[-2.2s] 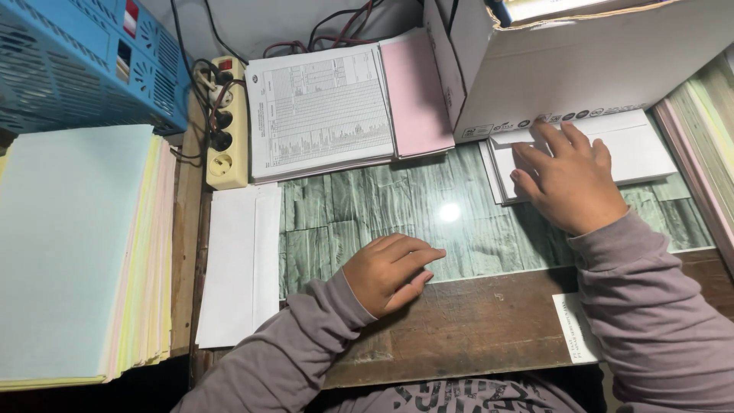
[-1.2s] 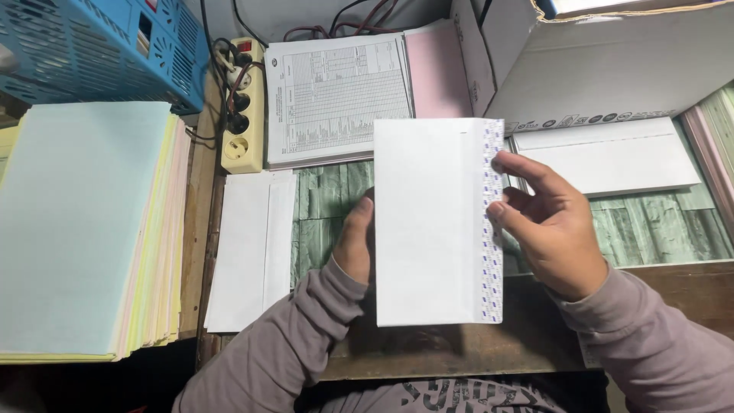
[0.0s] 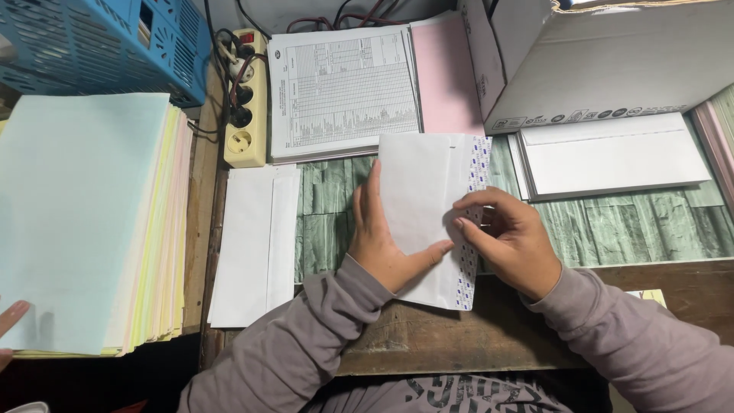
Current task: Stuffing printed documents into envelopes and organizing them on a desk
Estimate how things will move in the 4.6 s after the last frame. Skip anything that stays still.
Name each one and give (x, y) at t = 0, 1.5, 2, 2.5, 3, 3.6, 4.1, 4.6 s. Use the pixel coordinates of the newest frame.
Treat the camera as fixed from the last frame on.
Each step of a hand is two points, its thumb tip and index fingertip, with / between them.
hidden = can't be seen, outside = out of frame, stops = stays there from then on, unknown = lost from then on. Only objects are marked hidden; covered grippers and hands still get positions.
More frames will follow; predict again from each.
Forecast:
white envelope with patterned flap strip: (429, 218) (364, 200) (368, 207) (369, 205) (362, 193) (336, 200) (182, 192) (252, 236)
folded printed form: hidden (464, 167) (445, 51) (434, 72) (443, 75) stops
left hand: (453, 251)/(374, 163) (391, 216)/(321, 151) (395, 216)/(331, 155) (389, 219)/(332, 153) (383, 209)/(314, 141) (392, 207)/(324, 163) (279, 238)/(157, 185) (306, 238)/(256, 192)
right hand: (457, 224)/(458, 202) (492, 180)/(487, 174) (472, 88)/(448, 46) (405, 134)/(410, 108) (408, 115)/(417, 90) (377, 180)/(346, 184) (428, 203)/(390, 189) (419, 217)/(394, 201)

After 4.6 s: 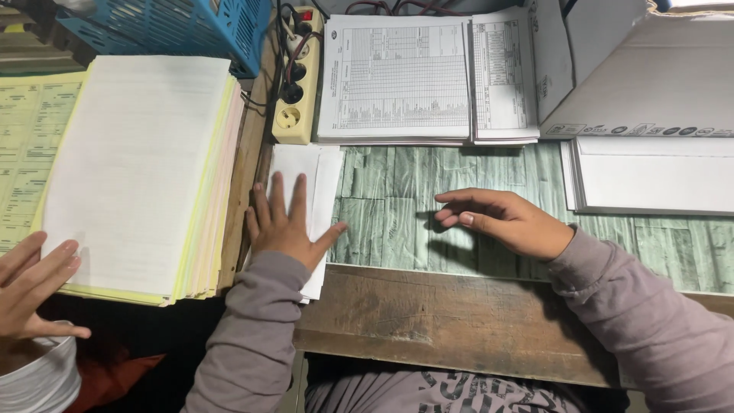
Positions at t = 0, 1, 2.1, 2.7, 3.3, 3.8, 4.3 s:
white envelope with patterned flap strip: (665, 173) (665, 173) (555, 194) (480, 215) (492, 207) (498, 207) (500, 202)
left hand: (343, 224)/(299, 173) (503, 278)/(511, 269) (498, 268)/(462, 169) (492, 281)/(432, 169) (492, 273)/(420, 164) (502, 270)/(419, 162) (493, 269)/(425, 164)
right hand: (463, 218)/(437, 199) (626, 185)/(625, 171) (572, 241)/(602, 182) (510, 290)/(498, 278) (515, 249)/(508, 229) (505, 257)/(494, 247) (499, 245)/(499, 232)

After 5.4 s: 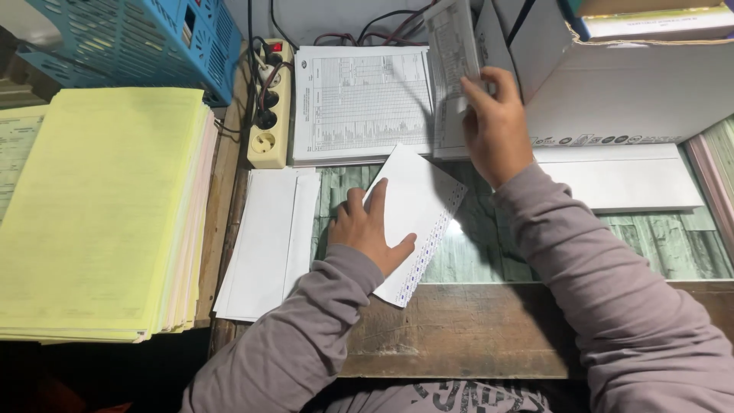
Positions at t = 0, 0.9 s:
white envelope with patterned flap strip: (409, 223) (394, 218)
folded printed form: (453, 63) (463, 94)
left hand: (414, 237)/(382, 184) (391, 195)/(367, 159)
right hand: (476, 108)/(463, 80) (452, 119)/(443, 113)

